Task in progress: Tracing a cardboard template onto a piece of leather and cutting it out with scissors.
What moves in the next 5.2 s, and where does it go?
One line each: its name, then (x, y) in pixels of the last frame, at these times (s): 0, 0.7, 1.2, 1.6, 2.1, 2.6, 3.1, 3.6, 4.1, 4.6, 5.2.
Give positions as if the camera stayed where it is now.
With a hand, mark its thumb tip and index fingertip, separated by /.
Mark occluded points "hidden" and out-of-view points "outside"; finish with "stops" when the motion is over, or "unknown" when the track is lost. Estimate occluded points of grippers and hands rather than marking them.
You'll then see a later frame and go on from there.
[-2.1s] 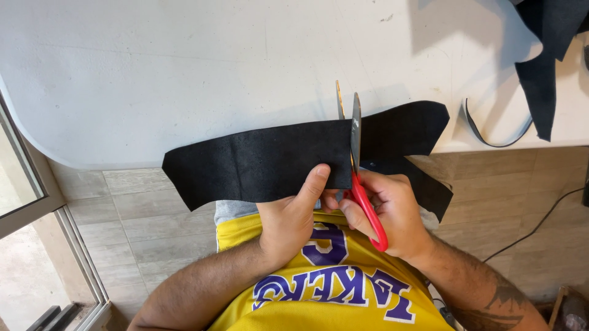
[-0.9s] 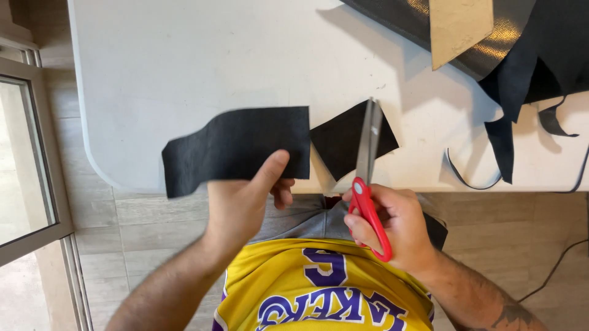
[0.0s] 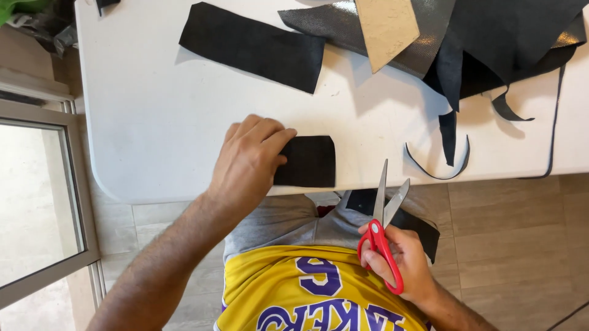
red-handled scissors: (376, 226) (362, 234) (388, 188) (360, 164) (321, 220) (314, 211) (314, 209) (319, 211) (320, 214) (313, 211) (313, 205)
small black leather piece: (305, 161) (302, 167) (332, 188) (297, 174) (254, 159) (259, 163) (261, 162) (264, 161) stops
left hand: (282, 156)/(290, 130) (304, 186)/(317, 210) (335, 215)/(299, 222) (309, 211)/(296, 179) (286, 181)/(249, 152) (294, 185)/(255, 159) (296, 183)/(260, 157) (298, 181)/(263, 154) (299, 184)/(264, 154) (291, 178)/(257, 151) (294, 176)/(263, 150)
right hand: (364, 251)/(358, 235) (349, 258)/(347, 242) (350, 212)/(363, 188) (330, 196)/(341, 161) (312, 248)/(306, 226) (304, 238)/(303, 225) (304, 236)/(309, 230) (310, 236)/(310, 225) (311, 239)/(311, 232) (303, 238)/(302, 230) (302, 227)/(303, 225)

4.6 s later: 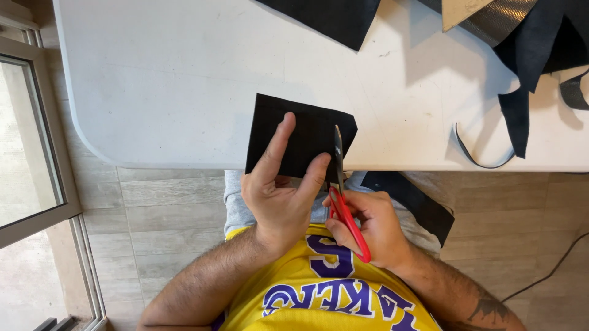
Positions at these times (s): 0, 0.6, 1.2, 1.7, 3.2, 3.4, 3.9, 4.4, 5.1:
red-handled scissors: (337, 192) (338, 187) (344, 180) (351, 177) (358, 186) (363, 186) (359, 187) (356, 189) (349, 184)
small black leather piece: (297, 138) (301, 139) (308, 148) (312, 150) (319, 127) (323, 137) (323, 140) (319, 141) (316, 146)
left hand: (321, 155)/(286, 120) (325, 154)/(293, 120) (334, 163)/(304, 126) (336, 167)/(313, 130) (341, 140)/(328, 86) (340, 156)/(339, 82) (339, 160)/(341, 88) (337, 160)/(338, 90) (327, 138)/(324, 82)
right hand: (324, 222)/(323, 212) (325, 210)/(324, 207) (323, 201)/(331, 206) (328, 201)/(335, 201) (348, 218)/(341, 202) (353, 218)/(348, 204) (350, 217)/(347, 206) (346, 215)/(345, 209) (339, 211)/(337, 202)

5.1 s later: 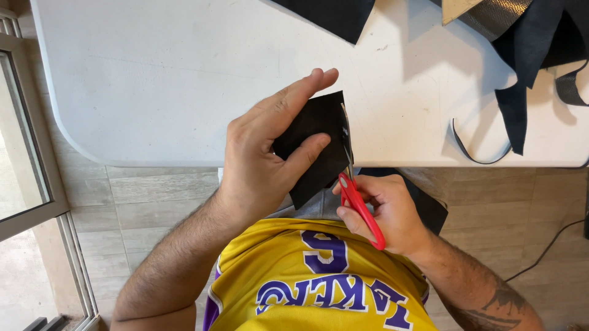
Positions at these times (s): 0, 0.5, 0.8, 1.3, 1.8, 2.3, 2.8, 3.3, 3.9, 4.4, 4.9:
red-handled scissors: (346, 180) (350, 179) (351, 182) (348, 182) (359, 163) (363, 142) (417, 134) (437, 176) (405, 214) (399, 213) (424, 173)
long black leather strip: (329, 14) (329, 14) (329, 14) (329, 14) (329, 14) (329, 14) (329, 14) (329, 14) (329, 14) (329, 14) (254, 7)
small black leather piece: (313, 143) (314, 146) (316, 152) (320, 158) (323, 148) (324, 138) (268, 58) (282, 64) (305, 81) outside outside
left hand: (325, 134)/(322, 76) (329, 140)/(329, 75) (332, 139)/(324, 75) (330, 119)/(329, 117) (337, 103)/(334, 99) (344, 85)/(341, 82) (267, 20)/outside (303, 161)/(294, 151) (288, 81)/outside outside (218, 45)/(225, 21)
right hand: (336, 208)/(334, 199) (336, 202)/(336, 194) (337, 201)/(337, 197) (332, 201)/(344, 207) (339, 181)/(345, 190) (340, 168)/(349, 176) (383, 166)/(379, 151) (401, 203)/(414, 177) (379, 232)/(389, 208) (376, 231)/(386, 209) (396, 214)/(429, 153)

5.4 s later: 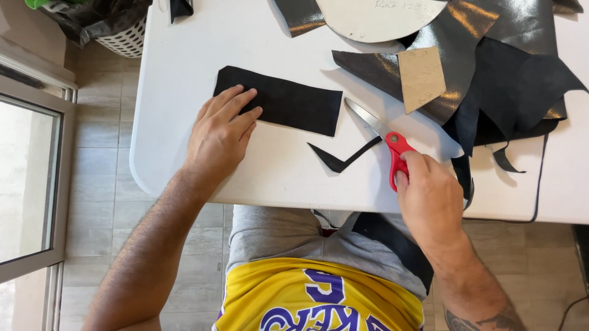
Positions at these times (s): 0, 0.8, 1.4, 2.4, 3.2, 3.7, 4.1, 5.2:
long black leather strip: (278, 102) (279, 115) (276, 116) (291, 129) (289, 150) (287, 142) (291, 150) (288, 153)
cardboard template: (421, 78) (403, 81) (300, 134) (252, 120) (183, 126) (242, 123) (233, 115) (322, 106)
left hand: (253, 124)/(260, 112) (253, 123)/(259, 118) (256, 128)/(263, 125) (241, 126)/(242, 143) (168, 141)/(179, 144) (223, 127)/(231, 133) (216, 117)/(219, 129) (229, 148)/(250, 115)
right hand: (400, 173)/(406, 153) (426, 102)/(417, 99) (309, 165)/(303, 162) (306, 152)/(322, 112) (306, 158)/(306, 162) (300, 165)/(299, 167) (380, 142)/(377, 142) (342, 111)/(342, 104)

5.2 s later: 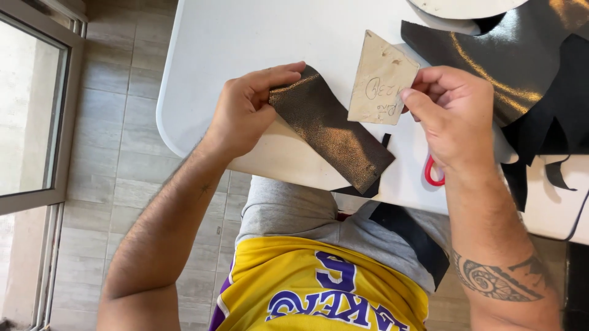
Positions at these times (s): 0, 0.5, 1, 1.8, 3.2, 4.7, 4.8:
long black leather strip: (329, 129) (359, 114) (372, 70) (345, 70) stops
L-shaped leather scrap: (367, 191) (369, 187) (342, 158) stops
cardboard template: (381, 81) (414, 88) (496, 67) (341, 56) (338, 51) (335, 42) (335, 42)
left hand: (266, 113)/(299, 79) (345, 20)/(350, 22) outside (293, 38)/(302, 23) (316, 75)/(315, 23) (324, 78)/(320, 14) (326, 79)/(323, 17)
right hand: (402, 90)/(403, 82) (439, 100)/(438, 94) (526, 93)/(527, 86) (364, 51)/(364, 43) (364, 46)/(362, 33) (348, 138)/(345, 134) (348, 138)/(344, 133)

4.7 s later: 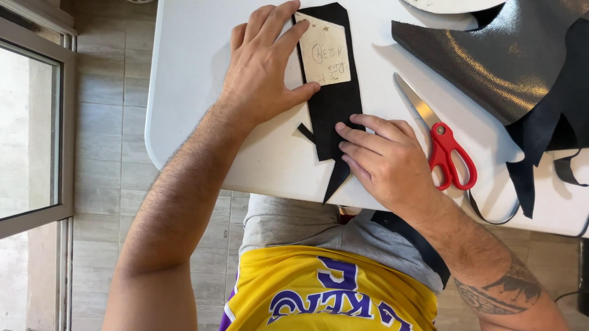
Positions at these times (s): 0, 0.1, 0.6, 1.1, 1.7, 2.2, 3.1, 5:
cardboard template: (324, 51) (324, 51) (323, 51) (324, 53) (323, 52) (322, 52) (319, 50) (307, 62)
left hand: (316, 88)/(306, 24) (318, 89)/(309, 27) (322, 82)/(301, 1) (317, 89)/(312, 25) (313, 88)/(300, 4) (310, 86)/(301, 7) (311, 101)/outside (294, 78)/(297, 57)
right hand: (344, 151)/(341, 147) (343, 151)/(339, 146) (345, 151)/(339, 146) (343, 151)/(338, 146) (343, 151)/(339, 145) (336, 132)/(345, 111) (336, 115)/(348, 80) unknown

